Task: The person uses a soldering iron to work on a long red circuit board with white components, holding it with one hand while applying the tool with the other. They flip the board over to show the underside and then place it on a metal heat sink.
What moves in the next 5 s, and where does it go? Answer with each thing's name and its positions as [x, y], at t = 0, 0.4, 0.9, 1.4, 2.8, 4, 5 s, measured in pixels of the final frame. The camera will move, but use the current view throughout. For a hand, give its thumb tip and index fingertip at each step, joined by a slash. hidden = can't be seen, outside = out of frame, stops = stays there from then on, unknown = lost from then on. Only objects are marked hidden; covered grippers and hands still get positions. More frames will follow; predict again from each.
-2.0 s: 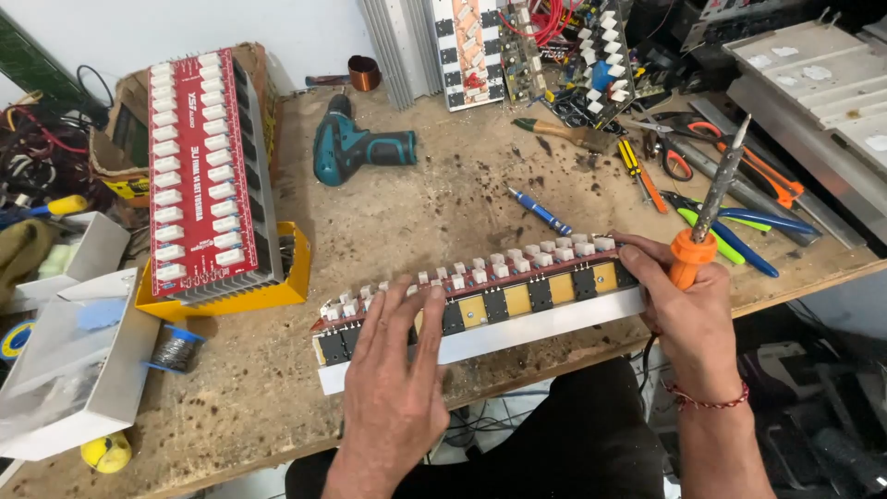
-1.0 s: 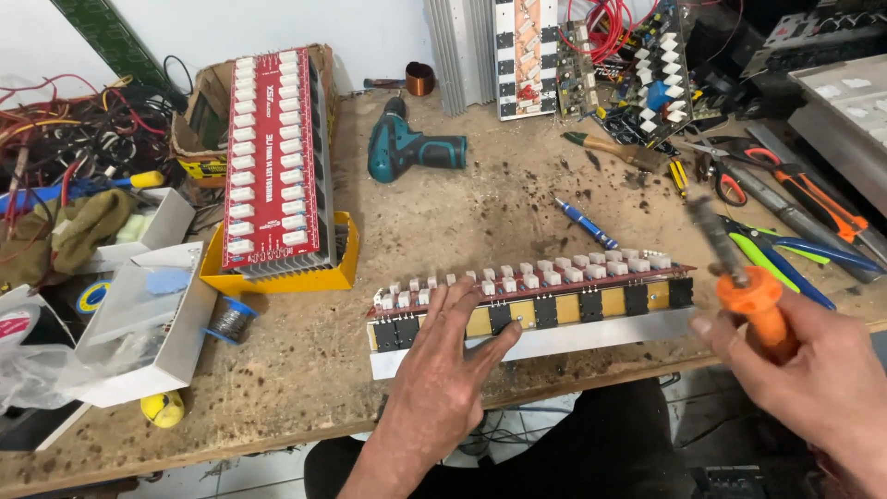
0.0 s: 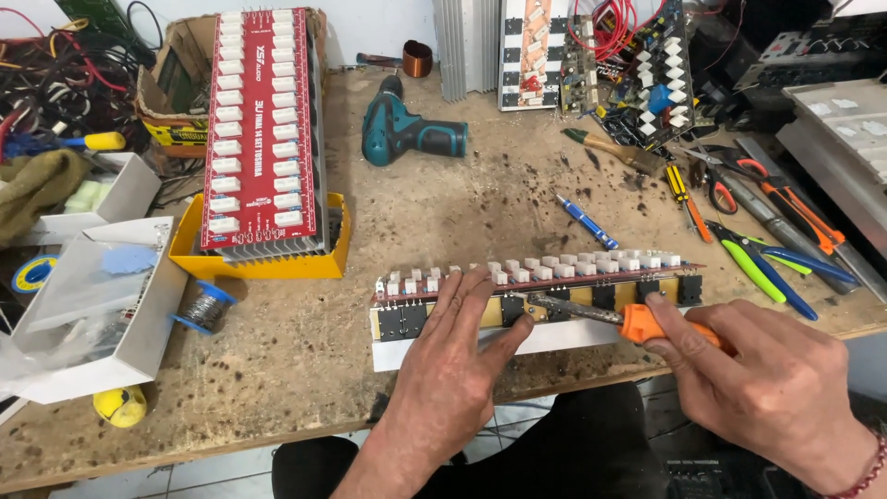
orange-handled soldering iron: [633, 322] [633, 320] [630, 318] [631, 320] [639, 318] [649, 322] [681, 310]
left hand: [464, 364]/[527, 320] [473, 354]/[525, 320] [469, 354]/[525, 319] [466, 351]/[527, 318] [468, 359]/[528, 318] [468, 355]/[530, 315] [506, 344]/[501, 318]
right hand: [664, 336]/[651, 294] [661, 334]/[647, 293] [686, 335]/[649, 308] [694, 338]/[654, 316] [711, 334]/[660, 313] [702, 335]/[678, 323] [720, 314]/[708, 308]

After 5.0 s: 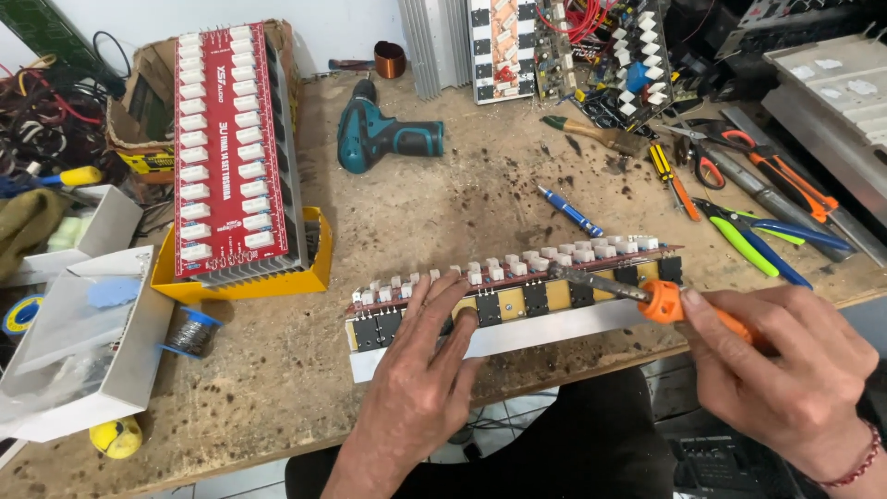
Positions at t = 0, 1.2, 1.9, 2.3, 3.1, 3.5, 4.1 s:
orange-handled soldering iron: [654, 299] [607, 315] [610, 314] [621, 314] [618, 313] [626, 315] [603, 314]
right hand: [693, 300]/[680, 296] [662, 318]/[628, 309] [659, 315]/[629, 309] [667, 317]/[646, 307] [666, 311]/[638, 308] [669, 319]/[652, 312] [654, 319]/[625, 310]

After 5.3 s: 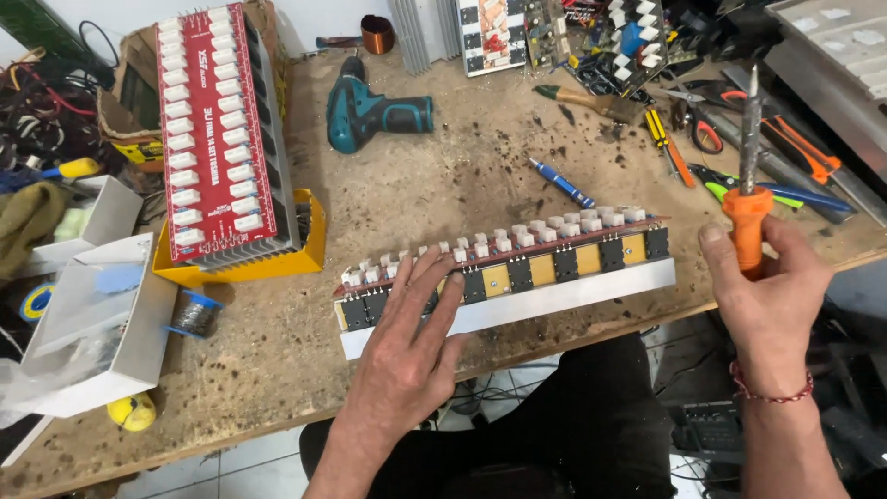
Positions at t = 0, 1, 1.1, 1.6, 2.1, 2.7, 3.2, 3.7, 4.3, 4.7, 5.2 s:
orange-handled soldering iron: [747, 200] [717, 234] [716, 234] [709, 268] [619, 307] [640, 275] [606, 288] [595, 278] stops
long red circuit board on heat sink: [504, 276] [506, 283] [504, 283] [483, 288] [476, 281] [484, 273] [496, 272] stops
left hand: [467, 325]/[461, 278] [451, 329]/[458, 319] [456, 327]/[456, 319] [443, 318]/[450, 315] [439, 316]/[450, 310] [457, 312]/[446, 296] [463, 325]/[457, 300] [462, 323]/[457, 298] [448, 313]/[454, 299] stops
right hand: [713, 229]/[733, 224] [687, 250]/[687, 301] [686, 251]/[690, 302] [705, 287]/[710, 305] [644, 319]/[638, 280] [666, 281]/[665, 249] [633, 296]/[625, 261] [626, 285]/[610, 251] [620, 282]/[606, 250] [618, 281]/[604, 248] [628, 275]/[610, 247]

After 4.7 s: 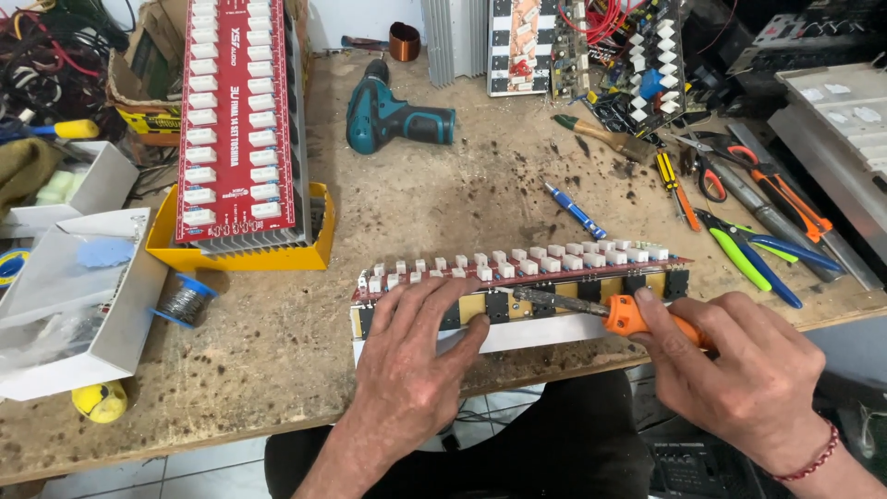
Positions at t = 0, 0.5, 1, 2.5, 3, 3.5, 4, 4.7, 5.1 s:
orange-handled soldering iron: [618, 313] [623, 316] [626, 319] [679, 306] [741, 265] [713, 261] [720, 260] [732, 271] [733, 276]
left hand: [461, 341]/[481, 319] [465, 342]/[482, 320] [459, 342]/[481, 322] [464, 339]/[481, 318] [475, 343]/[475, 280] [476, 341]/[469, 271] [418, 353]/[367, 263] [412, 348]/[376, 280] [404, 352]/[402, 303]
right hand: [641, 322]/[636, 288] [652, 317]/[641, 288] [655, 324]/[646, 296] [703, 316]/[714, 293] [721, 298]/[737, 314] [675, 286]/[700, 323] [677, 280]/[678, 285] [685, 287]/[689, 288] [686, 290]/[691, 294]

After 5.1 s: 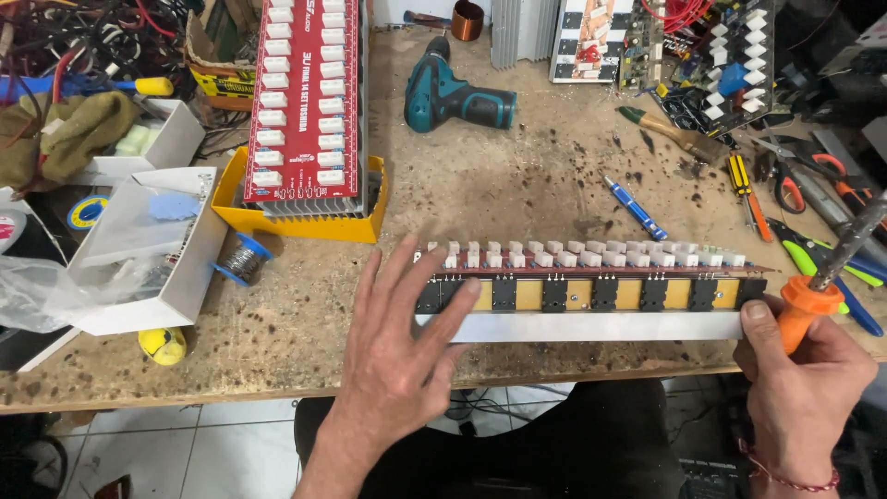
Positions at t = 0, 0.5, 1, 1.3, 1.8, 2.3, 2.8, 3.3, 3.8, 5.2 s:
orange-handled soldering iron: [812, 292] [810, 286] [672, 309] [655, 306] [642, 302] [638, 300] [662, 302] [650, 307] [644, 303] [632, 307]
long red circuit board on heat sink: [590, 291] [588, 289] [575, 287] [569, 290] [569, 287] [571, 288] [573, 287] [579, 287] stops
left hand: [454, 334]/[467, 283] [487, 342]/[523, 292] [462, 321]/[516, 299] [460, 321]/[516, 299] [463, 328]/[514, 300] [464, 324]/[516, 300] [461, 324]/[517, 299] [447, 326]/[520, 295] stops
right hand: [754, 302]/[758, 307] [754, 298]/[760, 302] [703, 329]/[704, 286] [690, 328]/[690, 289] [674, 319]/[671, 284] [675, 316]/[665, 282] [687, 324]/[694, 287] [680, 317]/[681, 292] [665, 315]/[673, 288] [659, 320]/[661, 298]

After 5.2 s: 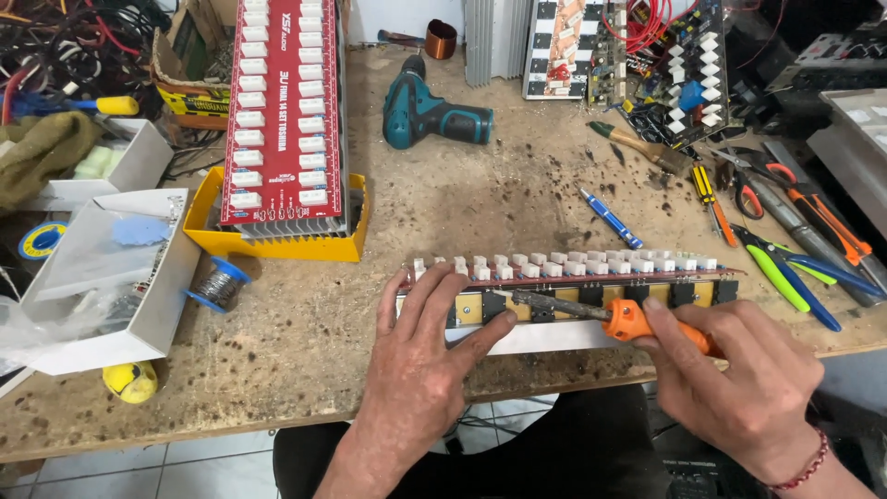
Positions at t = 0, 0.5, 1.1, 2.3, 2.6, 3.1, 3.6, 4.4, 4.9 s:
orange-handled soldering iron: [618, 317] [616, 315] [618, 321] [761, 285] [762, 286] [765, 299] [765, 291] [766, 293] [797, 307]
long red circuit board on heat sink: [568, 301] [566, 302] [568, 300] [585, 307] [576, 303] [579, 304] [576, 304] [579, 308] [560, 311]
left hand: [438, 346]/[514, 310] [439, 345]/[513, 312] [441, 347]/[513, 310] [466, 341]/[470, 295] [449, 346]/[371, 275] [425, 349]/[394, 296] [433, 367]/[387, 287] [468, 361]/[455, 294] [456, 365]/[440, 301]
right hand: [645, 329]/[646, 307] [650, 322]/[645, 301] [652, 330]/[650, 312] [723, 307]/[740, 344] [723, 304]/[730, 315] [727, 306]/[743, 299] [727, 304]/[737, 303] [722, 313]/[731, 346] [761, 326]/[742, 317]

